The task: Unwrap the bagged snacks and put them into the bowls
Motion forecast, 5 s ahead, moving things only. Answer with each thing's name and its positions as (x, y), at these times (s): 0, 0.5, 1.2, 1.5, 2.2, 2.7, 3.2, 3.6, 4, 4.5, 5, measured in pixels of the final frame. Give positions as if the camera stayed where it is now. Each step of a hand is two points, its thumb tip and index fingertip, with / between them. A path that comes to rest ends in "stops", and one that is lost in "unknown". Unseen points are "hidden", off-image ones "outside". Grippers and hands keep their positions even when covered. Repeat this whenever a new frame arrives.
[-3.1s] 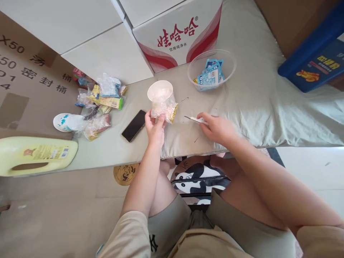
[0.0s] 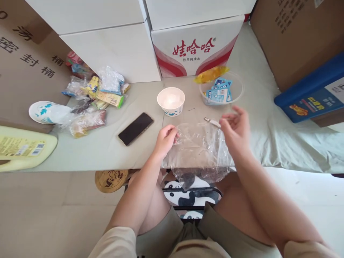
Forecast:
yellow snack packet: (212, 74) (219, 87) stops
clear plastic wrap: (199, 150) (199, 157) (197, 141) (197, 138) (194, 145) (202, 168) (199, 152) (201, 144) (197, 140) (196, 135) (197, 138)
left hand: (178, 128)/(177, 134) (190, 150)/(185, 142) (174, 132)/(167, 117) (173, 128)/(163, 116) (157, 125)/(154, 131) (187, 136)/(182, 139) (172, 122)/(172, 131) (193, 132)/(193, 129) (189, 128)/(190, 128) (184, 132)/(183, 127) (191, 138)/(190, 129)
right hand: (219, 119)/(227, 106) (208, 138)/(204, 125) (227, 120)/(224, 118) (221, 126)/(228, 110) (226, 129)/(228, 136) (205, 153)/(201, 140) (201, 146)/(207, 150) (202, 135)/(206, 140) (202, 135)/(205, 139) (205, 136)/(206, 133) (206, 137)/(205, 133)

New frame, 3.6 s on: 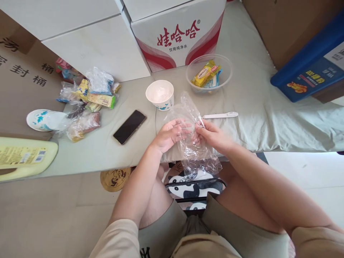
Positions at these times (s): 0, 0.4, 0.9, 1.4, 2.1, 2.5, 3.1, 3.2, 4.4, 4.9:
clear plastic wrap: (191, 135) (187, 131) (186, 127) (187, 130) (191, 127) (189, 130) (190, 135) (189, 135) (188, 129) (189, 133)
left hand: (180, 123)/(183, 121) (176, 120)/(180, 120) (172, 125)/(173, 120) (181, 130)/(181, 121) (176, 131)/(174, 128) (169, 116)/(173, 127) (182, 132)/(176, 123) (181, 131)/(174, 118) (176, 125)/(175, 122) (174, 126)/(171, 127)
right hand: (191, 126)/(196, 130) (192, 125)/(196, 130) (194, 126)/(196, 124) (196, 128)/(195, 124) (204, 127)/(208, 133) (204, 125)/(202, 127) (197, 128)/(202, 112) (197, 128)/(201, 113) (197, 123)/(197, 123) (206, 126)/(202, 128)

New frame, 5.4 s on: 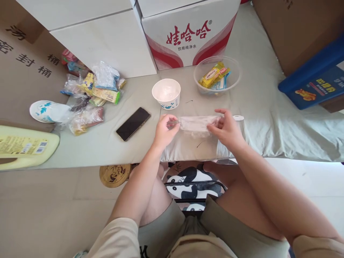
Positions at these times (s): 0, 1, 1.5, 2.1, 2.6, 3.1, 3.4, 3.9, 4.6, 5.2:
white utility knife: (236, 118) (236, 118) (236, 118) (236, 118) (236, 118) (236, 118) (236, 118) (226, 118) (213, 113) (231, 122)
clear plastic wrap: (197, 125) (190, 130) (155, 83) hidden hidden hidden hidden hidden hidden hidden
blue snack packet: (107, 77) (107, 77) (107, 77) (107, 77) (107, 77) (96, 85) (119, 102) (189, 117) stops
clear plastic wrap: (105, 74) (105, 74) (105, 74) (105, 74) (105, 74) (94, 83) (116, 100) (189, 115) stops
left hand: (179, 125)/(175, 123) (194, 126)/(187, 127) (156, 86)/(154, 84) (150, 80)/(155, 81) (108, 88)/(100, 78) (103, 88)/(99, 78) (113, 114)/(118, 103) (184, 123)/(190, 119) (191, 121)/(183, 104) (187, 119)/(186, 112)
right hand: (208, 126)/(212, 114) (194, 134)/(194, 125) (198, 132)/(194, 133) (198, 133)/(194, 135) (190, 135)/(191, 137) (190, 135)/(189, 137) (192, 138)/(188, 138) (218, 123)/(211, 119) (219, 115)/(213, 115) (234, 123)/(229, 123)

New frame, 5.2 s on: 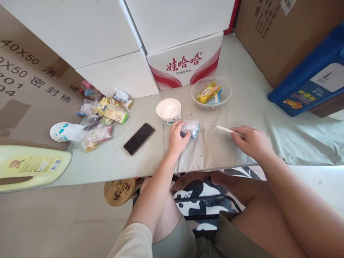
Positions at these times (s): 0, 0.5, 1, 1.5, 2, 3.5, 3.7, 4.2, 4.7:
white utility knife: (230, 131) (241, 130) stops
blue snack packet: (192, 129) (195, 138) (195, 140) (192, 139) (198, 138) (196, 140) (197, 142) (198, 137) (230, 99)
clear plastic wrap: (191, 128) (193, 137) (193, 139) (188, 138) (194, 138) (190, 153) (189, 156) (186, 152) (196, 150)
left hand: (189, 131)/(187, 124) (183, 132)/(181, 127) (183, 133)/(179, 130) (181, 129)/(179, 132) (176, 134)/(174, 125) (178, 149)/(175, 141) (188, 144)/(188, 146) (175, 128)/(176, 131) (170, 135)/(174, 139)
right hand: (233, 132)/(228, 132) (204, 143)/(200, 130) (210, 140)/(202, 137) (202, 144)/(200, 145) (221, 135)/(216, 124) (210, 143)/(205, 137) (202, 151)/(193, 139) (203, 141)/(197, 132) (245, 82)/(241, 88)

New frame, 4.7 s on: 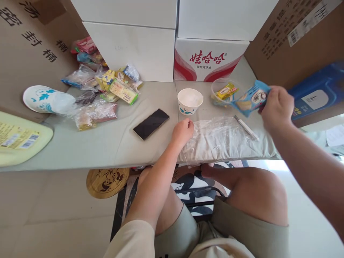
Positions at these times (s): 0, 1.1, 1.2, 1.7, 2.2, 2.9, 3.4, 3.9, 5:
blue snack packet: (251, 99) (241, 86) (238, 92) stops
clear plastic wrap: (218, 139) (212, 142) (212, 142) (205, 144) (202, 147) (211, 141) (210, 144) (215, 139) (218, 139)
left hand: (190, 123)/(192, 128) (193, 123)/(194, 128) (193, 122)/(195, 128) (204, 131)/(197, 123) (189, 125)/(193, 127) (207, 153)/(206, 147) (192, 139)/(193, 130) (191, 138)/(191, 129) (191, 147)/(187, 146)
right hand: (273, 86)/(261, 92) (239, 89)/(245, 82) (235, 92)/(238, 89) (222, 155)/(217, 143) (223, 161)/(218, 149) (231, 146)/(233, 129) (233, 146)/(236, 131) (246, 133)/(245, 128) (243, 157)/(243, 152)

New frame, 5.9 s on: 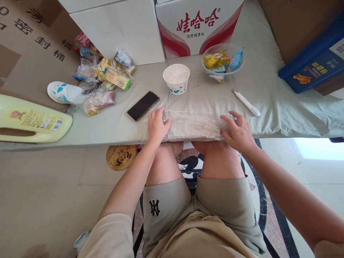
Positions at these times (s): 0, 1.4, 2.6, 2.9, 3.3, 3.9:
clear plastic wrap: (195, 125) (194, 136) (194, 132) (192, 124) (195, 124) (198, 128)
left hand: (169, 120)/(167, 111) (186, 121)/(185, 121) (191, 129)/(187, 116) (185, 118)/(181, 119) (192, 121)/(187, 119) (187, 122)/(183, 121)
right hand: (223, 129)/(219, 118) (206, 123)/(205, 123) (201, 126)/(203, 119) (211, 116)/(209, 111) (201, 122)/(203, 123) (218, 114)/(207, 126)

